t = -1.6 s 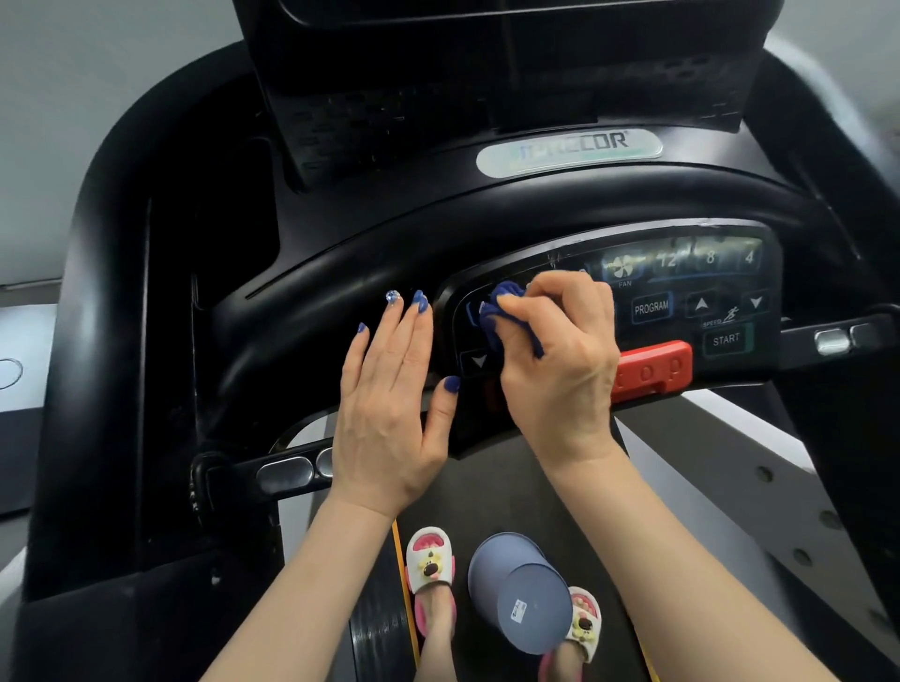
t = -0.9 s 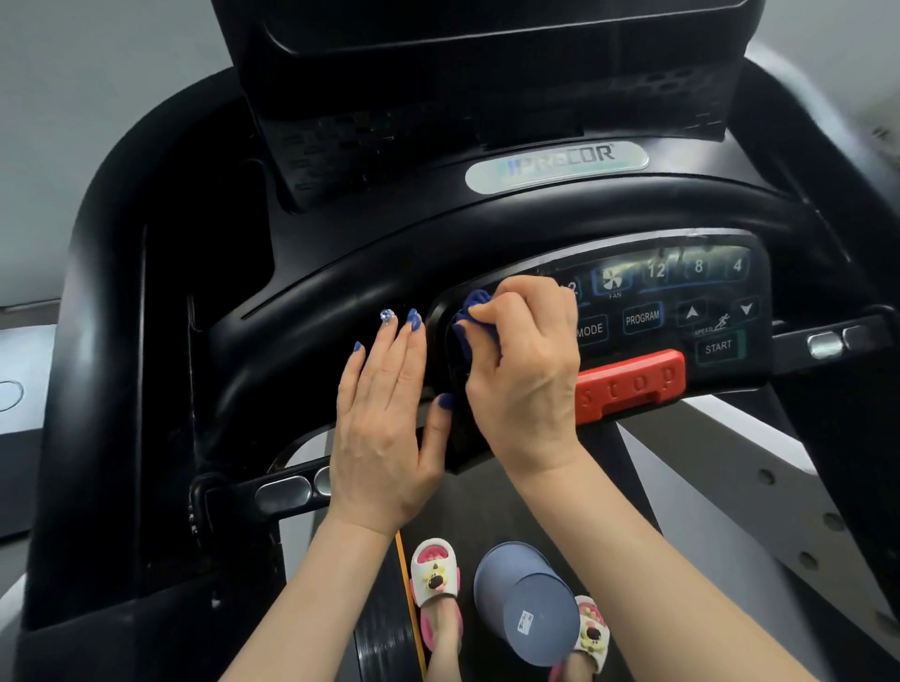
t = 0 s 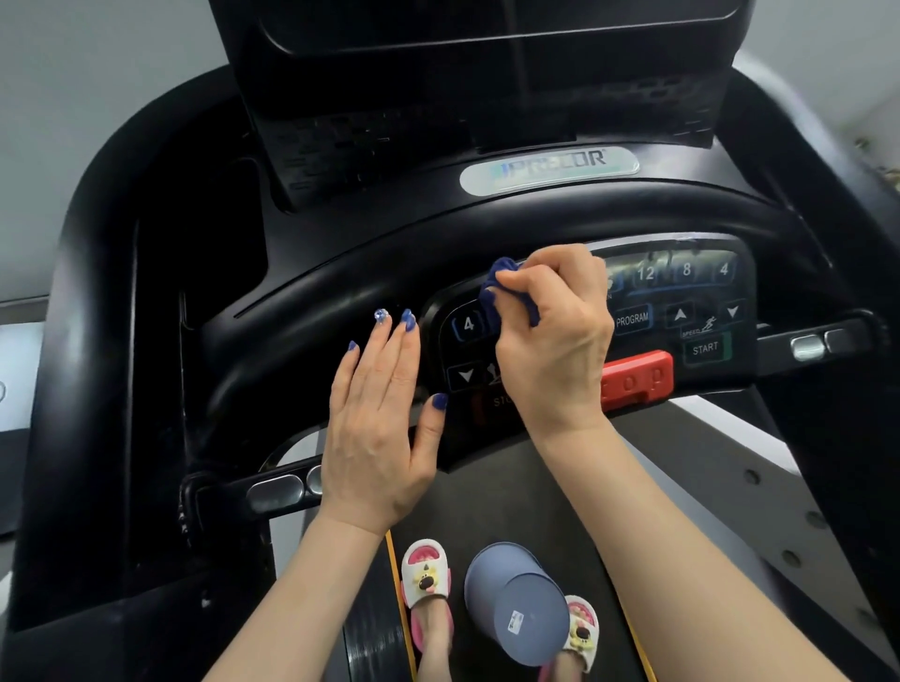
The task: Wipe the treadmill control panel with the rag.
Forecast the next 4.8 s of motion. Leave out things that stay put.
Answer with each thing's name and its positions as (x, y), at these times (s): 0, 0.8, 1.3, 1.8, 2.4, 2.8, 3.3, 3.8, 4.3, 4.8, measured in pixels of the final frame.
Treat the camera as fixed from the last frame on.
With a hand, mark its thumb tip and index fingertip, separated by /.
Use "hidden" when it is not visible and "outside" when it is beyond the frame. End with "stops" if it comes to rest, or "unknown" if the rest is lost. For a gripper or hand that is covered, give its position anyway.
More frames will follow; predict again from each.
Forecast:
dark blue rag: (498, 290) (516, 358) (525, 396) (583, 361) (526, 332) (502, 316) (510, 282) (537, 270) (537, 305) (572, 391)
left hand: (432, 386)/(405, 321) (438, 394)/(411, 324) (441, 394)/(416, 322) (446, 395)/(424, 321) (451, 387)/(423, 321) (450, 388)/(424, 324) (451, 388)/(425, 323) (447, 390)/(424, 322) (468, 389)/(470, 328) (481, 393)/(474, 332)
right hand: (508, 276)/(513, 286) (528, 356)/(527, 357) (537, 393)/(536, 397) (589, 349)/(594, 339) (533, 325)/(536, 333) (521, 314)/(519, 314) (531, 270)/(528, 280) (555, 262)/(554, 266) (558, 293)/(557, 301) (591, 388)/(591, 378)

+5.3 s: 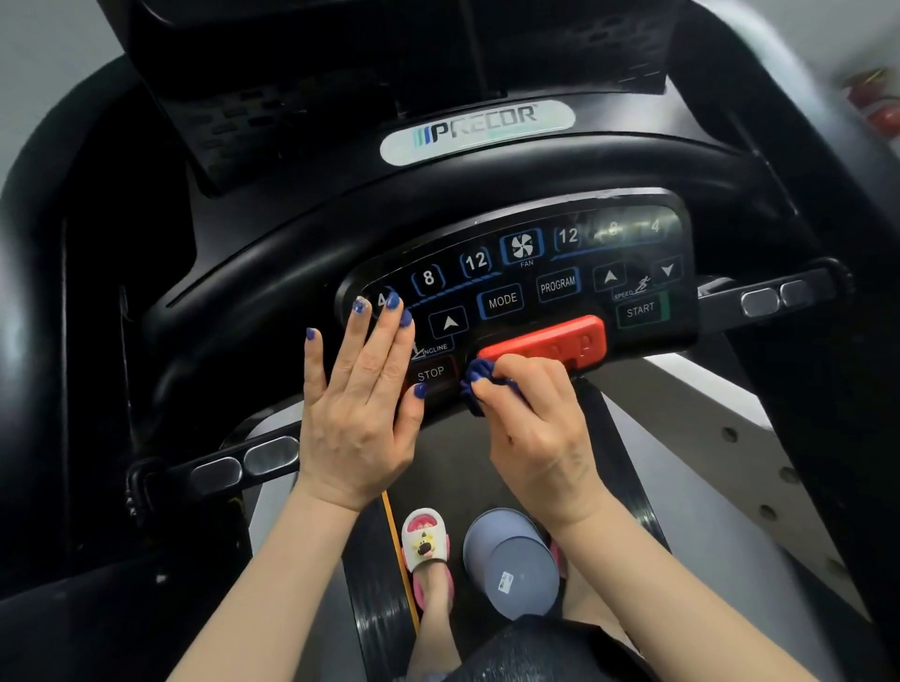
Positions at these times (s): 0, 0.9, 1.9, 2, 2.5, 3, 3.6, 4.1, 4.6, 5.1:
dark blue rag: (475, 381) (602, 326) (473, 316) (474, 315) (489, 307) (460, 260) (442, 242) (463, 241) (505, 253) (493, 291)
left hand: (406, 369)/(388, 306) (450, 394)/(467, 343) (394, 326)/(375, 265) (397, 326)/(378, 266) (397, 328)/(381, 266) (398, 332)/(381, 269) (400, 334)/(380, 270) (397, 332)/(380, 269) (422, 324)/(406, 263) (422, 327)/(407, 265)
right hand: (496, 374)/(489, 376) (619, 320)/(616, 314) (470, 322)/(483, 322) (481, 320)/(490, 328) (506, 296)/(510, 297) (476, 254)/(478, 262) (461, 226)/(459, 239) (477, 226)/(481, 230) (524, 231)/(526, 246) (506, 268)/(504, 266)

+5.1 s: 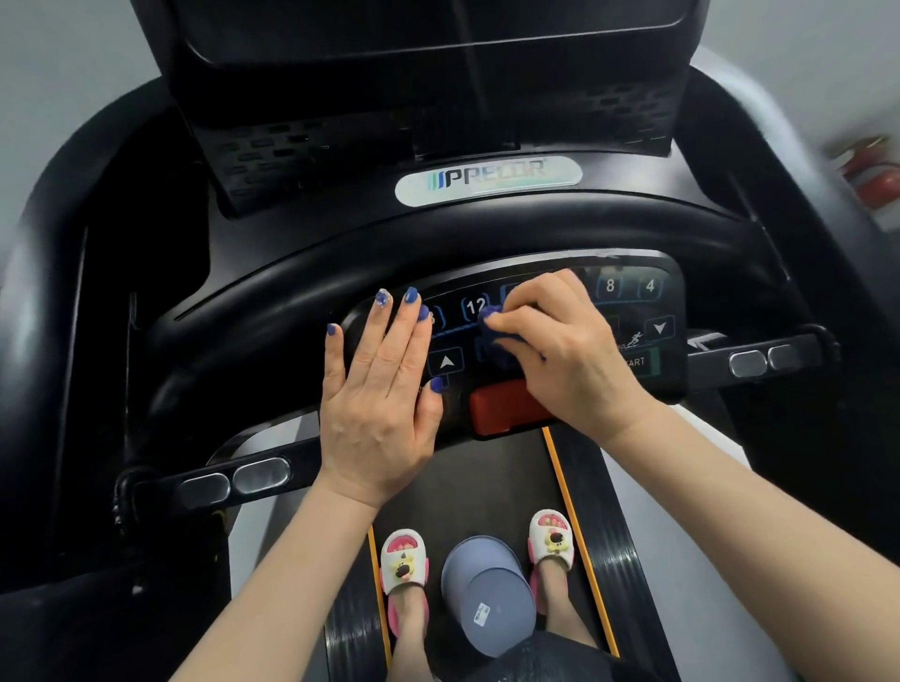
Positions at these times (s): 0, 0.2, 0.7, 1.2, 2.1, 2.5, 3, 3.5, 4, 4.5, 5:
dark blue rag: (491, 335) (516, 345) (467, 363) (523, 338) (502, 300) (511, 288) (517, 287) (519, 303) (537, 339) (555, 357) (570, 353)
left hand: (419, 364)/(410, 304) (422, 363)/(409, 302) (425, 364)/(411, 303) (424, 366)/(409, 302) (424, 367)/(409, 303) (423, 367)/(411, 305) (462, 362)/(454, 302) (461, 365)/(451, 302) (465, 365)/(452, 302) (465, 365)/(452, 302) (506, 396)/(504, 337)
right hand: (505, 315)/(503, 312) (520, 324)/(520, 326) (481, 360)/(472, 370) (534, 320)/(536, 326) (512, 283)/(514, 283) (525, 269)/(525, 269) (530, 269)/(532, 269) (534, 284)/(534, 290) (550, 322)/(551, 326) (553, 338)/(552, 347) (582, 338)/(579, 339)

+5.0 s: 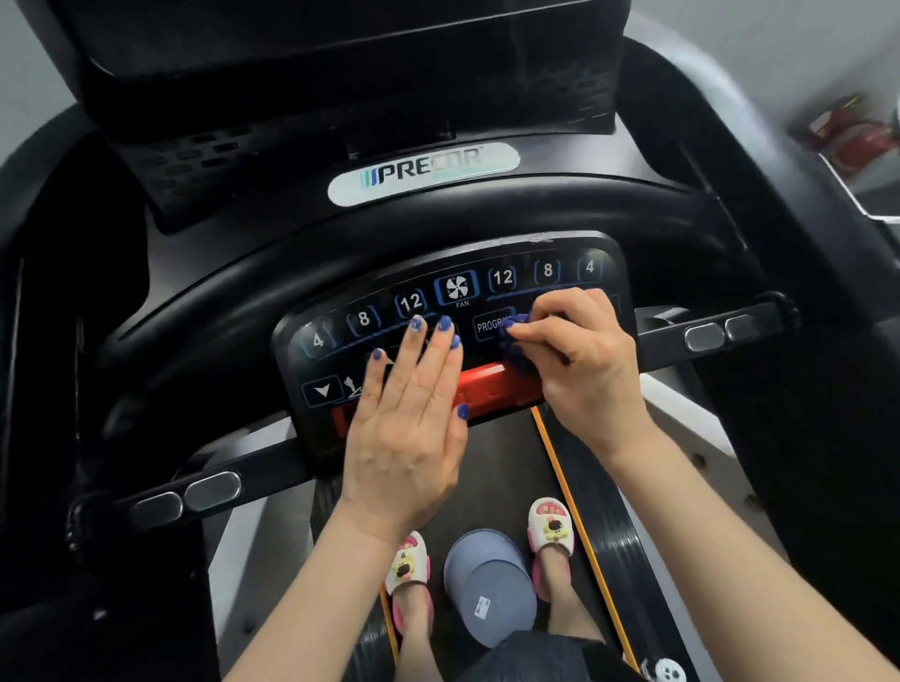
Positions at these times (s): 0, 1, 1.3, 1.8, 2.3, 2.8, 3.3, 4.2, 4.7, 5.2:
dark blue rag: (515, 342) (563, 388) (572, 387) (618, 360) (606, 344) (598, 341) (585, 349) (535, 323) (585, 329) (610, 308)
left hand: (450, 391)/(442, 331) (479, 398)/(477, 340) (478, 398)/(479, 340) (477, 399)/(477, 340) (479, 397)/(477, 340) (479, 398)/(477, 340) (478, 400)/(479, 341) (480, 400)/(478, 343) (480, 383)/(466, 321) (478, 381)/(467, 320)
right hand: (525, 325)/(522, 326) (572, 382)/(576, 374) (577, 382)/(583, 371) (623, 355)/(630, 347) (615, 337)/(623, 331) (600, 341)/(605, 334) (592, 350)/(594, 341) (546, 318)/(546, 316) (594, 329)/(595, 319) (620, 306)/(623, 302)

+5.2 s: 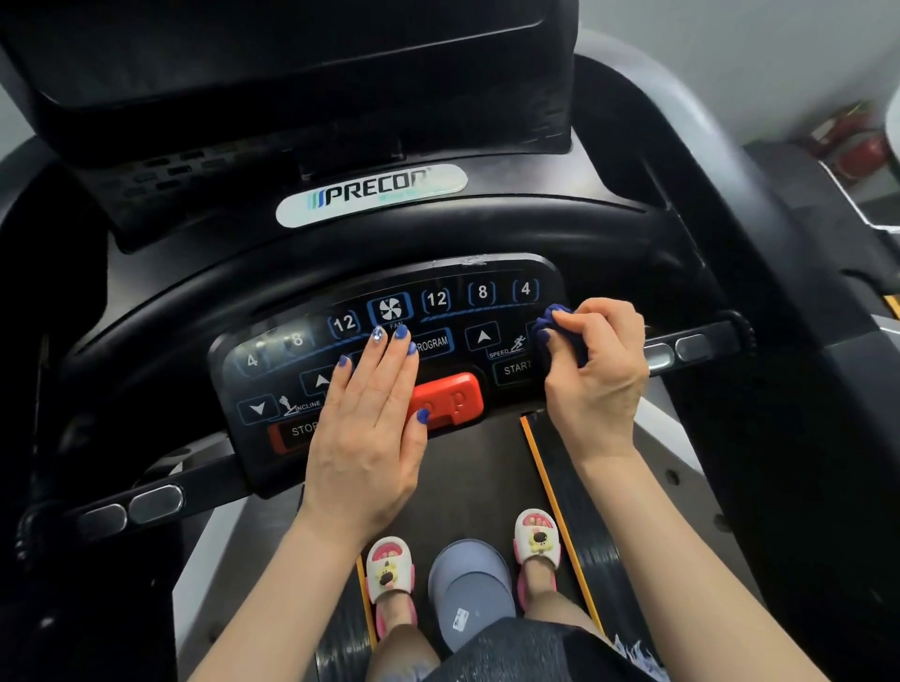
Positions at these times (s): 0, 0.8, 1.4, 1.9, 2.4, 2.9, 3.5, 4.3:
dark blue rag: (550, 329) (559, 311) (542, 331) (502, 318) (474, 341) (432, 322) (480, 326) (562, 303)
left hand: (412, 401)/(403, 341) (414, 400)/(404, 341) (407, 400)/(389, 339) (405, 400)/(391, 340) (404, 400)/(390, 340) (399, 403)/(392, 344) (368, 374)/(358, 303) (386, 344)/(362, 276)
right hand: (559, 328)/(562, 324) (567, 310)/(569, 307) (551, 324)/(550, 319) (512, 313)/(513, 308) (484, 338)/(485, 328) (443, 321)/(444, 315) (490, 328)/(491, 315) (558, 306)/(569, 296)

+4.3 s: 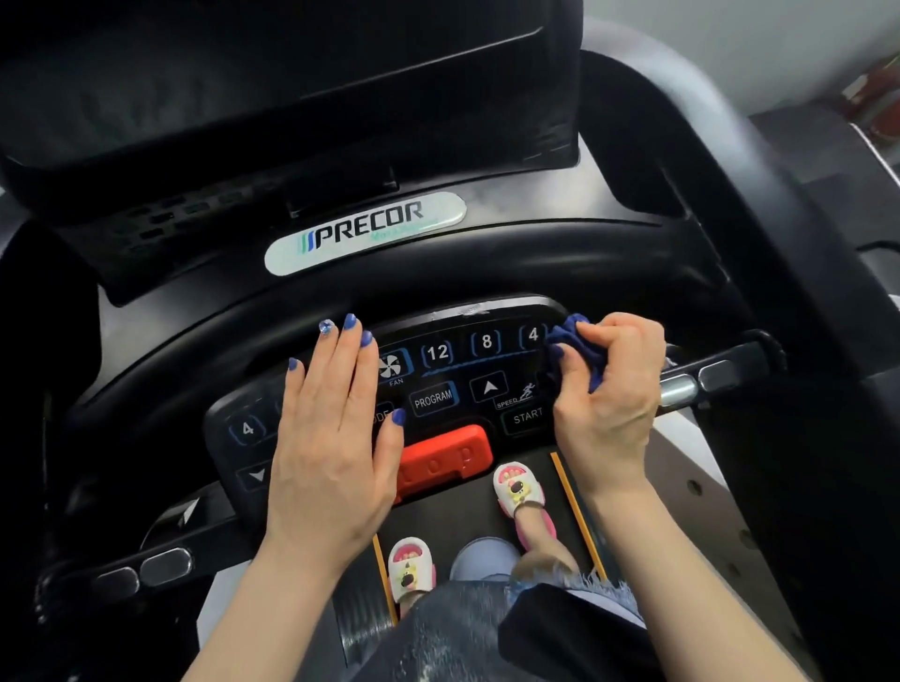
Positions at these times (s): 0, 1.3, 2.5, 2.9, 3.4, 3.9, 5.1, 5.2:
dark blue rag: (574, 345) (518, 306) (500, 316) (489, 318) (482, 307) (478, 317) (480, 347) (487, 350)
left hand: (386, 404)/(357, 333) (383, 409)/(356, 335) (354, 410)/(321, 340) (356, 411)/(322, 341) (354, 414)/(324, 340) stops
right hand: (569, 348)/(582, 338) (524, 298)/(524, 284) (510, 311)/(507, 302) (498, 309)/(496, 298) (494, 300)/(488, 287) (500, 338)/(498, 296) (478, 318)/(484, 294) (482, 322)/(487, 303)

